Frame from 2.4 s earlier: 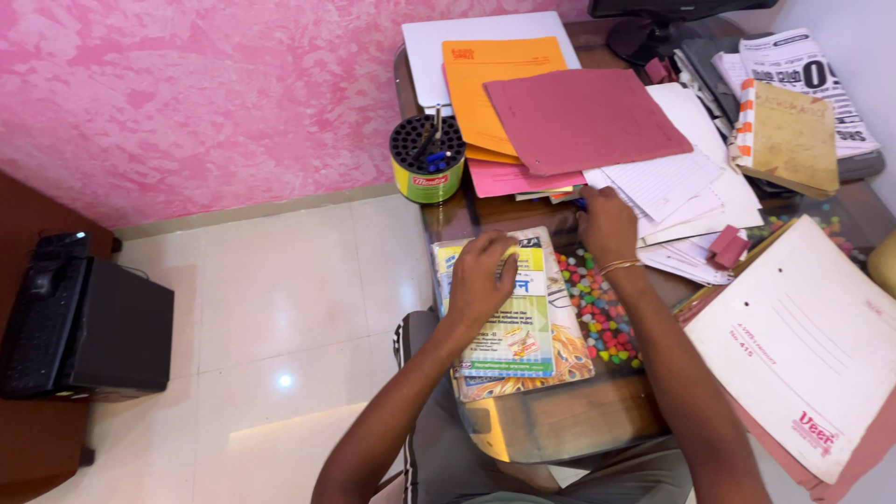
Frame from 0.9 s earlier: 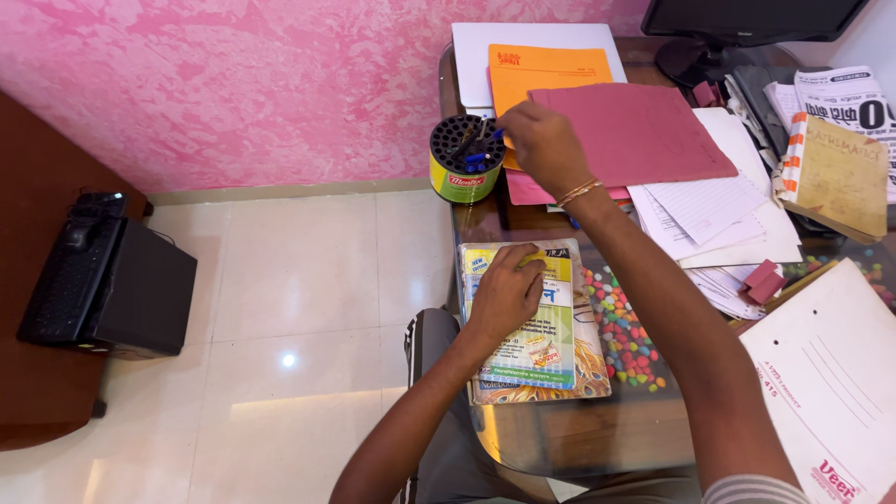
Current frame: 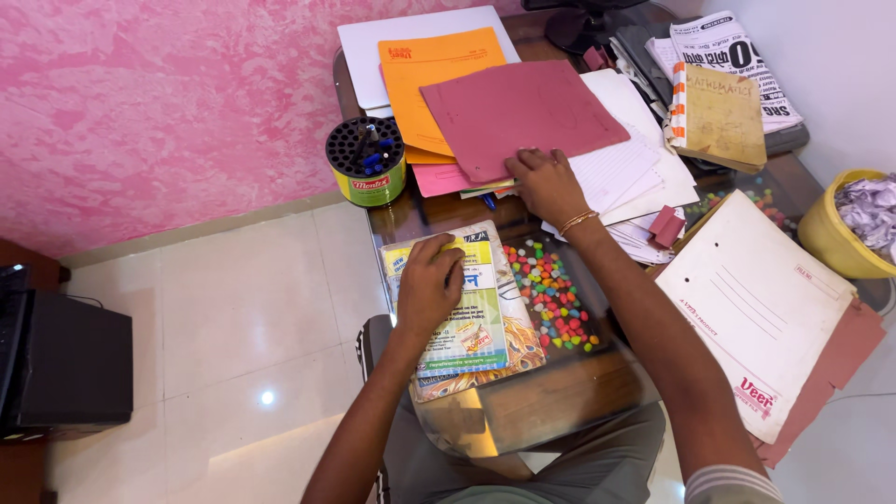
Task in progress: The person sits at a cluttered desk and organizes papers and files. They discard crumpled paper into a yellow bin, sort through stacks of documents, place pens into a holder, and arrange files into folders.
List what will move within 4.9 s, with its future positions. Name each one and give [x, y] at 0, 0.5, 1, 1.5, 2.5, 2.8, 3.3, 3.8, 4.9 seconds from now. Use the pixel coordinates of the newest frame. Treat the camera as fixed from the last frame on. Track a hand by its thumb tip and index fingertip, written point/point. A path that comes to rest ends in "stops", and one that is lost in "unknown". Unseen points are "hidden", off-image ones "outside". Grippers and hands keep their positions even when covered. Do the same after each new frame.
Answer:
maroon file folder: [522, 116] [537, 111] [635, 225] [499, 342] [496, 350] [533, 363] [430, 340] [455, 367] [737, 302]
left hand: [460, 265]/[460, 253] [458, 267]/[460, 256] [451, 256]/[448, 239] [443, 346]/[425, 284] [438, 427]/[420, 357] [416, 419]/[393, 366] [407, 393]/[411, 359] [421, 397]/[418, 366] [710, 385]/[709, 332]
right hand: [523, 181]/[511, 162] [571, 141]/[559, 134] [631, 177]/[639, 173] [443, 297]/[420, 286] [571, 389]/[590, 349] [589, 408]/[606, 379] [446, 493]/[410, 469] [536, 446]/[563, 390] [789, 213]/[795, 172]

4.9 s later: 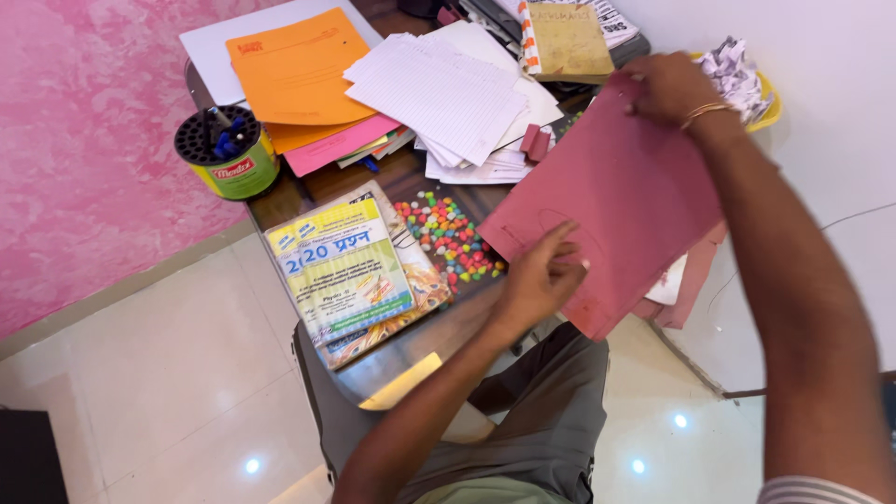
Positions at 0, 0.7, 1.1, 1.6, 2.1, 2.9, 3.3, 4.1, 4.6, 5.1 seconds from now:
orange file folder: [301, 77] [301, 77] [301, 77] [301, 77] [296, 72] [294, 9] [397, 181] [388, 276] [399, 286] [393, 284]
left hand: [586, 265]/[575, 221] [516, 243]/[506, 219] [535, 263]/[531, 235] [322, 156]/[313, 141] [335, 171]/[316, 140] [287, 146]/[310, 130] [223, 211]/[291, 189] [350, 345]/[323, 317] [357, 368]/[357, 384] [350, 358]/[356, 378]
right hand: [628, 109]/[621, 72] [554, 310]/[545, 225] [612, 295]/[596, 246] [393, 170]/[376, 137] [329, 152]/[304, 117] [391, 33]/[394, 33] [508, 114]/[509, 119] [468, 265]/[477, 223] [503, 294]/[513, 247] [478, 299]/[497, 253]

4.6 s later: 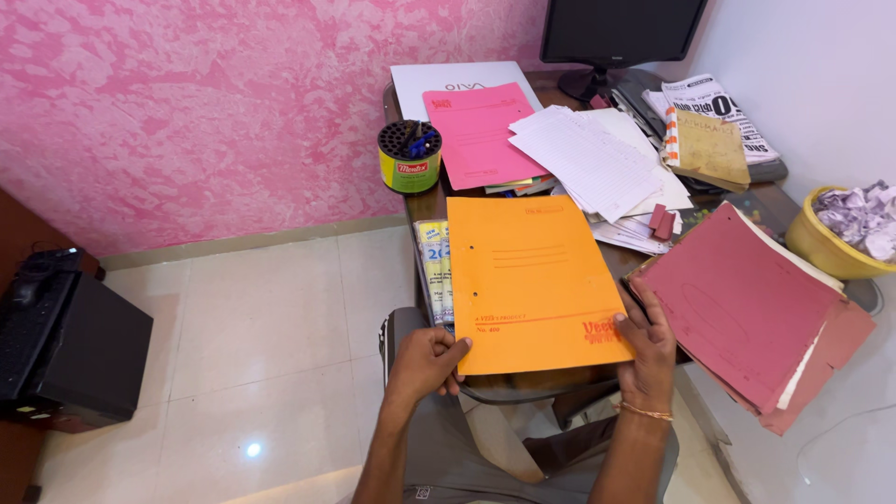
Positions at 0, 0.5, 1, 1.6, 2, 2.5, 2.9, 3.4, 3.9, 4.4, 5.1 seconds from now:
orange file folder: [532, 280] [531, 276] [519, 255] [459, 277] [463, 292] [467, 288] [468, 286] [467, 284] [469, 286] [461, 284] [450, 290]
stack of white lined sheets: [585, 160] [585, 160] [585, 160] [585, 160] [585, 160] [585, 160] [587, 144] [589, 139] [522, 210] [562, 294] [558, 288]
left hand: [468, 341]/[461, 357] [465, 331]/[463, 350] [478, 339]/[470, 357] [423, 386]/[340, 374] [489, 328]/[484, 294] [499, 329]/[488, 299] [501, 326]/[492, 296] [496, 320]/[489, 294] [494, 321]/[489, 294] [489, 331]/[475, 269] [503, 371]/[504, 301]
right hand: [617, 320]/[634, 283] [592, 317]/[625, 280] [548, 320]/[559, 302] [450, 369]/[433, 315] [457, 412]/[447, 349] [550, 301]/[551, 285] [582, 191]/[589, 183] [593, 176]/[584, 152] [612, 216]/[598, 213] [610, 245]/[600, 246] [596, 265]/[611, 237]

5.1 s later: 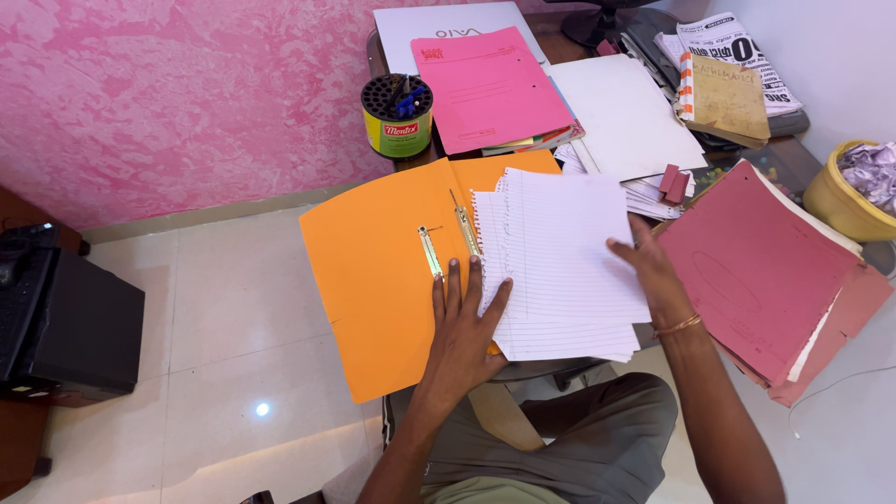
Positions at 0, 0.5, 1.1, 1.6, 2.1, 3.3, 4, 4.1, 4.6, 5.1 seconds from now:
stack of white lined sheets: [563, 263] [548, 266] [574, 225] [541, 232] [563, 233] [565, 244] [565, 252] [564, 258] [564, 250] [561, 247]
left hand: [506, 352]/[507, 282] [533, 365]/[506, 273] [499, 295]/[449, 247] [508, 287]/[456, 239] [504, 295]/[461, 249] [532, 322]/[483, 259] [530, 327]/[531, 311] [530, 324]/[524, 304] [517, 269]/[495, 235] [518, 277]/[497, 232]
right hand: [604, 240]/[621, 210] [576, 277]/[585, 239] [594, 254]/[610, 224] [573, 243]/[577, 228] [604, 246]/[603, 236] [605, 235]/[596, 224] [597, 262]/[595, 227] [601, 267]/[595, 228] [600, 271]/[595, 224] [591, 271]/[593, 210]

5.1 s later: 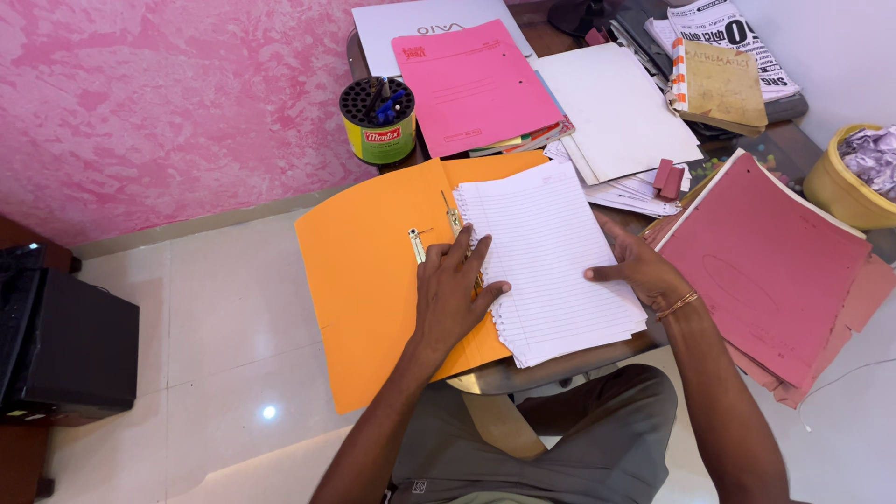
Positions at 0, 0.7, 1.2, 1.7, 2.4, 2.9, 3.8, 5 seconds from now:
orange file folder: [437, 274] [452, 255] [450, 254] [453, 251] [453, 249] [455, 252] [438, 260] [527, 239]
stack of white lined sheets: [547, 262] [539, 237] [533, 240] [536, 239] [534, 240] [531, 241] [527, 236] hidden
left hand: [507, 289]/[484, 243] [505, 274]/[484, 234] [502, 269]/[494, 237] [501, 268]/[493, 238] [502, 267]/[494, 239] [503, 267]/[496, 239] [192, 333]/[217, 291] [508, 317]/[488, 271]
right hand: [582, 279]/[582, 214] [566, 257]/[574, 192] [560, 260]/[581, 197] [598, 210]/[610, 180] [582, 223]/[584, 210] [572, 230]/[574, 207] [505, 284]/[502, 264] [592, 290]/[617, 249]

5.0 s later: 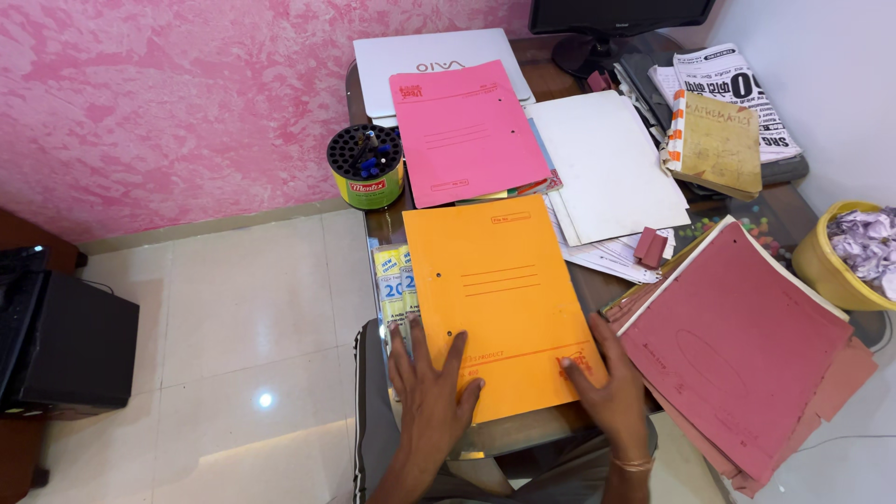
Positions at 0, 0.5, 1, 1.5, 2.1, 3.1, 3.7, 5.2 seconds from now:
orange file folder: [501, 308] [511, 300] [573, 305] [740, 366] [733, 363] [728, 345] [739, 331] [739, 331]
left hand: [479, 383]/[462, 335] [471, 383]/[481, 341] [502, 397]/[511, 354] [644, 410]/[660, 370] [628, 453]/[650, 404] [616, 448]/[640, 398] [577, 436]/[597, 385] [361, 110]/[352, 96]
right hand: [565, 361]/[593, 318] [560, 370]/[587, 326] [637, 403]/[662, 362] [768, 454]/[804, 439] [702, 454]/[769, 449] [728, 457]/[799, 456] [661, 432]/[689, 411] [530, 114]/[541, 97]

